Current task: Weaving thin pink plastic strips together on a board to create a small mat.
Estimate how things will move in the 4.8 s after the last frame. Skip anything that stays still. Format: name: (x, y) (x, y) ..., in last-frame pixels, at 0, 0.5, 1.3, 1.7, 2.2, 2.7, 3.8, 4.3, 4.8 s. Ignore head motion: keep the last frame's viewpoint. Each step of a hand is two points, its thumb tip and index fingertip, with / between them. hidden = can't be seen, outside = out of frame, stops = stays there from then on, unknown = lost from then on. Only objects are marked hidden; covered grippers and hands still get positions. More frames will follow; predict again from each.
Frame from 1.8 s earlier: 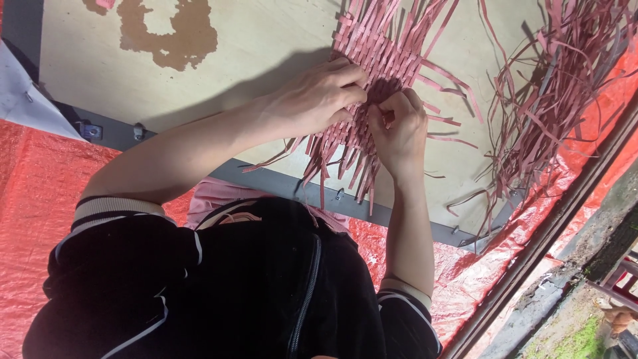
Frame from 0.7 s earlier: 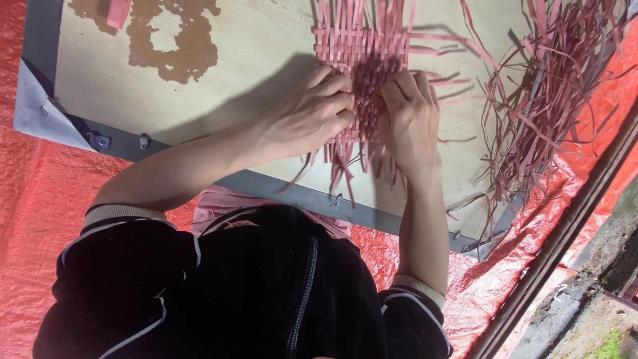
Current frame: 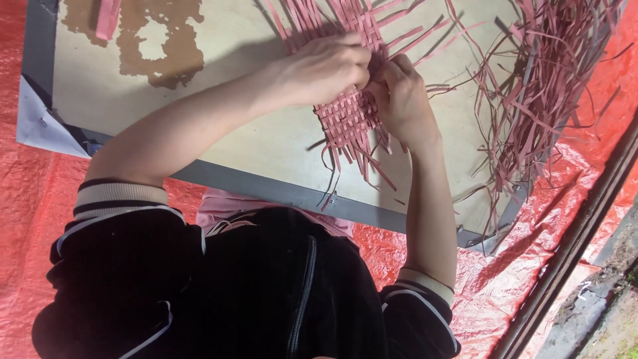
left hand: (349, 75)/(352, 84) (337, 97)/(354, 82) (335, 94)/(356, 68) (336, 104)/(345, 85) (348, 92)/(345, 87) (332, 110)/(346, 89) (321, 110)/(348, 89) (324, 105)/(344, 88) (329, 98)/(347, 85)
right hand: (373, 81)/(377, 86) (373, 82)/(365, 80) (363, 84)/(362, 84) (364, 77)/(360, 83) (363, 82)/(363, 83) (364, 80)/(366, 83) (368, 81)/(366, 83) (373, 77)/(371, 75) (375, 79)/(373, 80)

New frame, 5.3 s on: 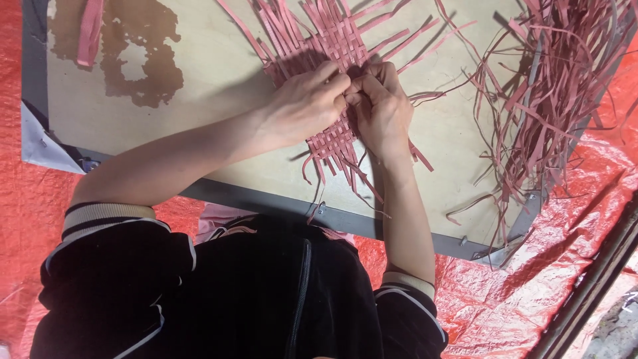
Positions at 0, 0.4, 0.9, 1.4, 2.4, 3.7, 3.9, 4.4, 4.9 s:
pink woven strip mat: (325, 92) (330, 91) (327, 91) (321, 91) (324, 90) (317, 69) (295, 83) (275, 105) (284, 115)
left hand: (338, 105)/(330, 99) (320, 103)/(328, 105) (325, 105)/(324, 102) (322, 101)/(329, 97) (317, 109)/(312, 114) (303, 73)/(298, 84) (281, 74)/(279, 78) (268, 90)/(267, 80) (283, 126)/(257, 132)
right hand: (356, 91)/(351, 94) (360, 85)/(353, 83) (350, 99)/(345, 91) (346, 93)/(344, 92) (350, 85)/(354, 90) (361, 116)/(361, 116) (325, 147)/(327, 138) (289, 108)/(289, 108) (293, 139)/(297, 145)

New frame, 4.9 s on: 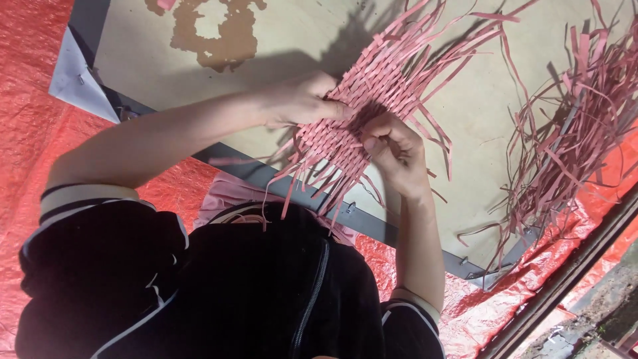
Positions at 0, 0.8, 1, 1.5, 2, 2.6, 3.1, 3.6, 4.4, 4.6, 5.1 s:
left hand: (354, 123)/(321, 122) (361, 122)/(332, 127) (363, 118)/(334, 126) (361, 111)/(334, 124) (361, 106)/(337, 123) (347, 107)/(349, 120) (348, 115)/(342, 129) (365, 115)/(333, 125) (364, 119)/(340, 119) (364, 120)/(344, 119) (363, 114)/(348, 112)
right hand: (360, 137)/(360, 144) (374, 134)/(375, 142) (371, 131)/(372, 140) (358, 128)/(364, 137) (356, 123)/(363, 129) (349, 113)/(344, 117) (353, 119)/(353, 113) (369, 138)/(364, 144) (374, 132)/(379, 138) (374, 132)/(375, 137) (362, 129)/(365, 134)

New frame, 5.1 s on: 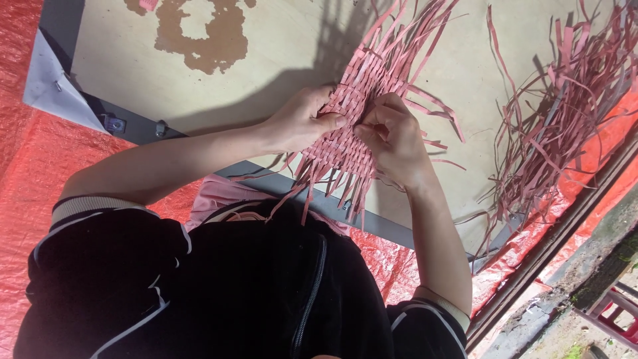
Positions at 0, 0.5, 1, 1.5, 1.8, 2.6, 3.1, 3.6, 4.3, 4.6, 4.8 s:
left hand: (361, 115)/(346, 113) (357, 105)/(342, 112) (363, 104)/(355, 118) (345, 112)/(345, 122) (345, 118)/(344, 125) (367, 117)/(350, 119) (363, 113)/(351, 113) (359, 110)/(358, 105) (350, 108)/(330, 125) (351, 107)/(336, 120) (361, 124)/(354, 115)
right hand: (358, 128)/(362, 132) (343, 131)/(365, 130) (351, 115)/(349, 125) (340, 107)/(342, 114) (343, 122)/(336, 113) (367, 124)/(374, 131) (360, 119)/(367, 124) (353, 121)/(360, 129) (355, 128)/(349, 120) (353, 126)/(344, 111) (359, 123)/(348, 114)

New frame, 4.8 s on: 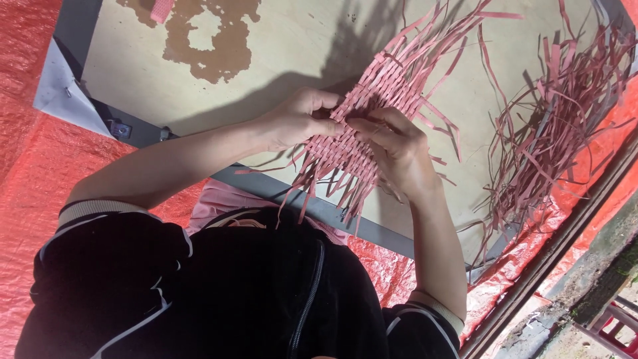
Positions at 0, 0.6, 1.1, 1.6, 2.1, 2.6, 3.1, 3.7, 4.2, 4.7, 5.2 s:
left hand: (360, 132)/(352, 123) (343, 141)/(338, 130) (343, 145)/(334, 141) (355, 139)/(329, 129) (349, 142)/(323, 131) (357, 140)/(343, 134) (358, 133)/(341, 127) (343, 128)/(337, 124) (345, 129)/(347, 124) (352, 130)/(347, 124) (353, 132)/(336, 129)
right hand: (357, 131)/(347, 122) (340, 116)/(335, 124) (338, 118)/(340, 124) (346, 121)/(343, 118) (336, 132)/(332, 129) (354, 128)/(350, 122) (352, 146)/(347, 136) (371, 123)/(372, 127) (357, 124)/(363, 129) (345, 137)/(358, 136) (356, 132)/(360, 131)

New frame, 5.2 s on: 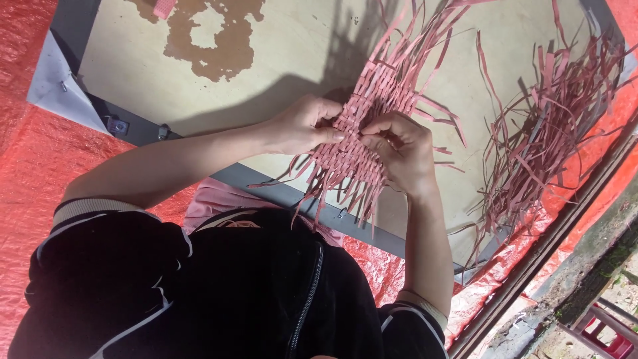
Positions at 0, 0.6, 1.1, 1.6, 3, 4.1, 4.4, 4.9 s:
left hand: (356, 135)/(339, 131) (350, 139)/(343, 139) (344, 150)/(344, 148) (357, 139)/(355, 128) (354, 138)/(351, 128) (352, 133)/(348, 124) stops
right hand: (359, 135)/(362, 134) (359, 134)/(347, 135) (335, 128)/(336, 131) (358, 127)/(346, 121) (365, 135)/(365, 131) (355, 134)/(359, 131) (364, 127)/(358, 130) (353, 124)/(359, 124)

